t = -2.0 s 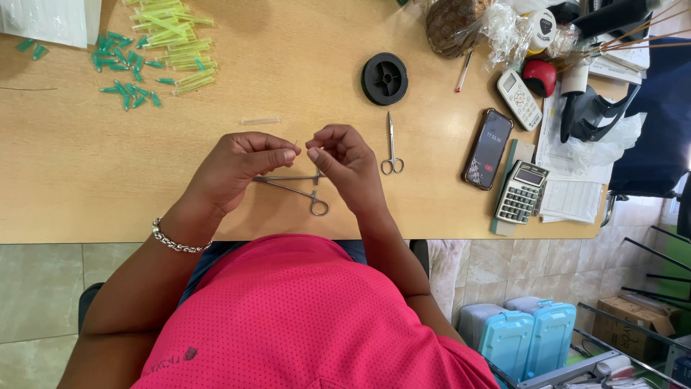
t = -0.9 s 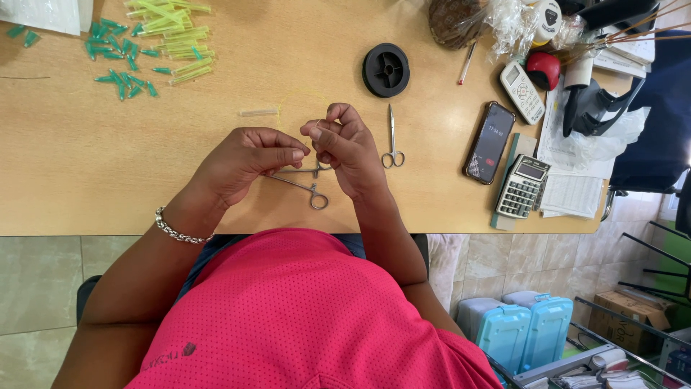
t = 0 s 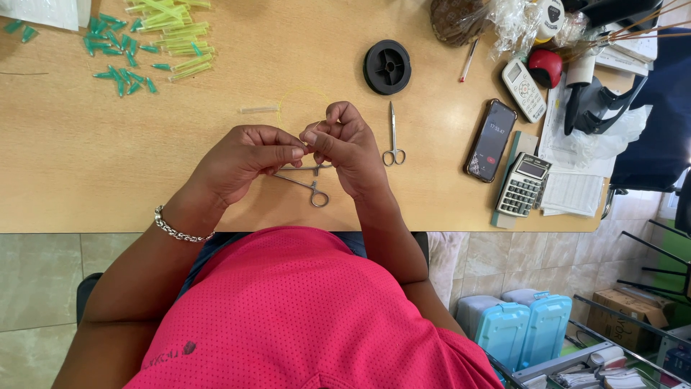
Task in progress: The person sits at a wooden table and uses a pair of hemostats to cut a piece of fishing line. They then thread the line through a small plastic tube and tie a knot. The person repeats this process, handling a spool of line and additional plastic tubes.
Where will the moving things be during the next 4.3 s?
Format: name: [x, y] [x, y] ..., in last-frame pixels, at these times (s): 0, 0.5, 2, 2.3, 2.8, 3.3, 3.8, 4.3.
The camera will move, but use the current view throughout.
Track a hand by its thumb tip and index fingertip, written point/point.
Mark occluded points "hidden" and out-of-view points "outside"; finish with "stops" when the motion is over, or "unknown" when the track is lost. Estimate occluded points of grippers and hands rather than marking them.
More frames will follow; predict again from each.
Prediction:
steel hemostats: [288, 175] [288, 175] [288, 175] [288, 175] [283, 173] [286, 189] [314, 146] [316, 144]
piece of yellow fishing line: [302, 106] [297, 103] [296, 101] [296, 99] [308, 85] [303, 87] [311, 102] [318, 106]
left hand: [301, 155]/[304, 147] [302, 155]/[307, 149] [302, 155]/[305, 150] [303, 155]/[304, 149] [284, 126]/[286, 121] [273, 111]/[274, 105] [301, 119]/[301, 116] [303, 128]/[308, 126]
right hand: [307, 136]/[329, 121] [313, 128]/[333, 115] [311, 130]/[333, 116] [312, 130]/[333, 113] [327, 200]/[324, 169] [338, 200]/[334, 185] [354, 225]/[294, 205] [369, 215]/[298, 204]

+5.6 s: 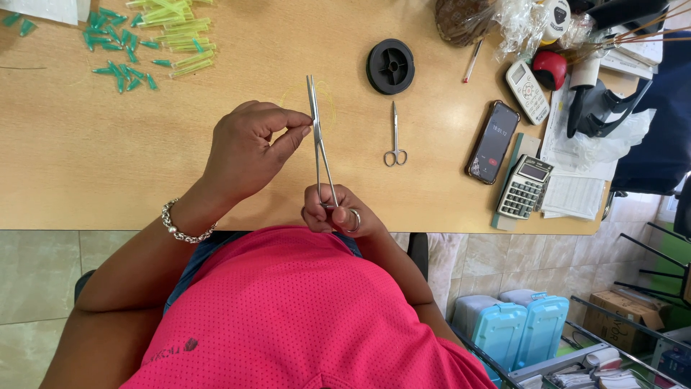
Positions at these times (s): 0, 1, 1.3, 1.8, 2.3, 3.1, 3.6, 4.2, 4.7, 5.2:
steel hemostats: [320, 144] [312, 158] [317, 145] [319, 141] [317, 140] [315, 142] [315, 143] [316, 144] [315, 143] [320, 146]
piece of yellow fishing line: [323, 109] [307, 97] [309, 103] [328, 110] stops
left hand: [301, 126]/[310, 125] [292, 105]/[297, 100] [297, 111]/[303, 109] [303, 127]/[311, 123] [301, 126]/[309, 127] [296, 126]/[306, 122] [296, 130]/[308, 124] [294, 129]/[307, 123] [294, 131]/[306, 124] [288, 129]/[297, 118]
right hand: [345, 212]/[319, 216] [343, 236]/[297, 216] [356, 223]/[297, 212] [381, 204]/[308, 211] [381, 196]/[319, 212] [367, 196]/[323, 213] [371, 198]/[325, 215] [373, 195]/[327, 217] [369, 198]/[329, 216] [346, 218]/[305, 209]

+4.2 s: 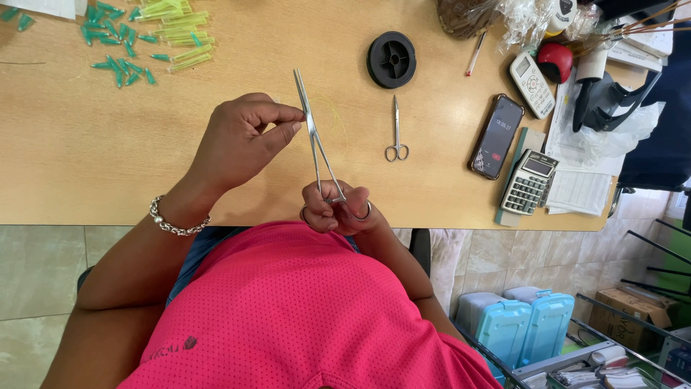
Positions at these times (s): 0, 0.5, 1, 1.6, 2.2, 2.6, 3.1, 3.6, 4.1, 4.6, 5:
steel hemostats: [315, 138] [314, 138] [319, 141] [289, 177] [297, 182] stops
piece of yellow fishing line: [330, 108] [330, 109] [326, 107] [281, 106] [293, 146] [300, 150] [323, 115] [334, 99] [328, 96] [335, 106] [333, 99]
left hand: [293, 123]/[306, 117] [293, 125]/[305, 118] [287, 123]/[296, 112] [268, 110]/[269, 97] [285, 159]/[289, 153] [294, 160]/[298, 154] [309, 125]/[312, 117] [325, 103]/[327, 88] [321, 95]/[323, 74] [328, 113]/[336, 97] [325, 106]/[331, 85]
right hand: [373, 190]/[327, 212] [369, 193]/[329, 212] [346, 213]/[305, 205] [330, 194]/[325, 176] [298, 136]/[295, 141] [305, 142]/[302, 147] [332, 112]/[329, 109] [340, 105]/[336, 104] [333, 112]/[329, 113] [342, 112]/[339, 111] [338, 114]/[337, 113]

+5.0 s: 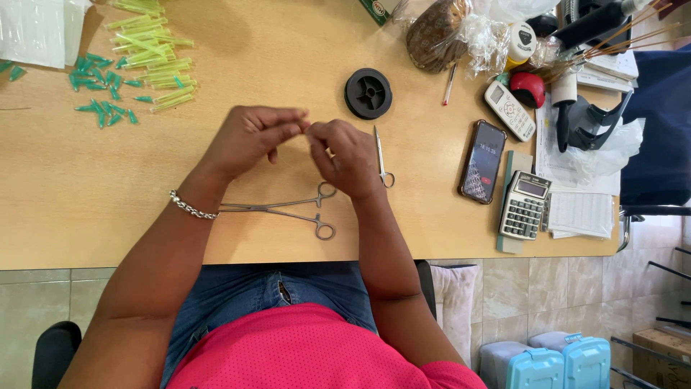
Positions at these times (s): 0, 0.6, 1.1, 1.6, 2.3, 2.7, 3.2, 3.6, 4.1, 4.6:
piece of yellow fishing line: [306, 122] [317, 145] [310, 121] [307, 121] [302, 115] [304, 116] [302, 122] [301, 124] [302, 130] [300, 137]
left hand: [299, 130]/[304, 111] [306, 163]/[316, 146] [301, 132]/[310, 122] [300, 136]/[304, 124] [300, 126]/[301, 116] [301, 128]/[302, 116] [302, 137]/[303, 121] [301, 138]/[301, 123] [299, 142]/[302, 127] [296, 151]/[304, 136]
right hand: [310, 135]/[309, 134] [323, 120]/[320, 120] [313, 126]/[314, 127] [340, 110]/[335, 108] [310, 120]/[313, 116] [303, 132]/[327, 118] [297, 143]/[326, 113] [301, 144]/[325, 122] [301, 140]/[303, 130] [303, 141]/[302, 143]

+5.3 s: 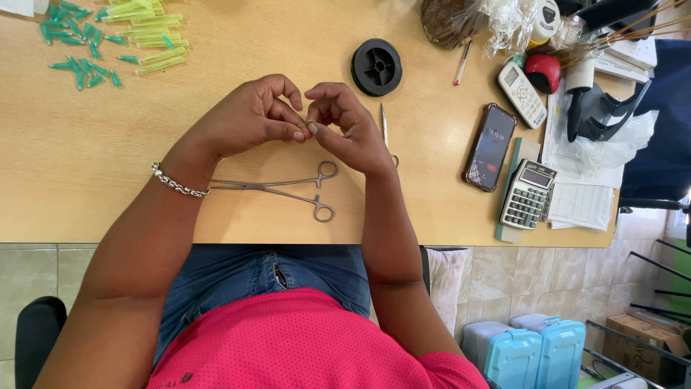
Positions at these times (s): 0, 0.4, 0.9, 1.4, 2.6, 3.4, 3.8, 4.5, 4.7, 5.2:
piece of yellow fishing line: [308, 125] [300, 128] [302, 119] [308, 112] [312, 119] [299, 115] [299, 113] stops
left hand: [303, 143]/[304, 113] [298, 136]/[295, 75] [299, 123]/[299, 68] [305, 117]/[309, 98] [302, 113]/[302, 117] [300, 117]/[297, 117] [298, 115]/[296, 116] [267, 108]/[264, 107] [280, 110]/[278, 108] [290, 116]/[286, 111]
right hand: [312, 127]/[311, 92] [303, 140]/[295, 110] [308, 116]/[305, 116] [314, 108]/[313, 108] [296, 124]/[294, 84] [298, 120]/[295, 102] [304, 112]/[300, 108] stops

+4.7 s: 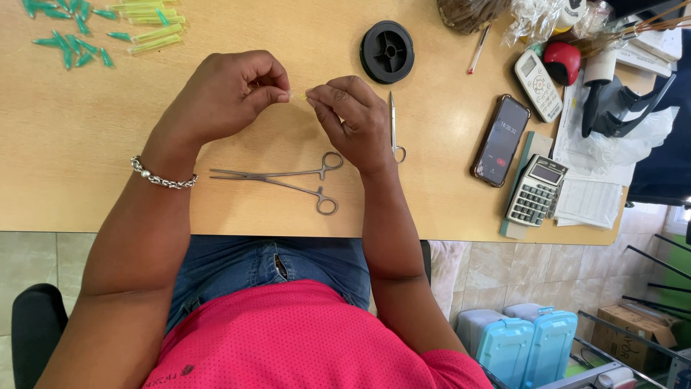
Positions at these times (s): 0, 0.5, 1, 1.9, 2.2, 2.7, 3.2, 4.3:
left hand: [286, 96]/[283, 94] [296, 104]/[292, 98] [303, 101]/[298, 96] [292, 93]/[305, 92] [304, 93]/[299, 104] [305, 102]/[301, 111] [304, 100]/[301, 106] [302, 103]/[311, 80]
right hand: [313, 96]/[310, 93] [312, 97]/[309, 94] [310, 99]/[308, 88] [319, 97]/[318, 81] [307, 109]/[308, 82] [307, 109]/[310, 98] [307, 106]/[314, 93] [313, 101]/[313, 94]

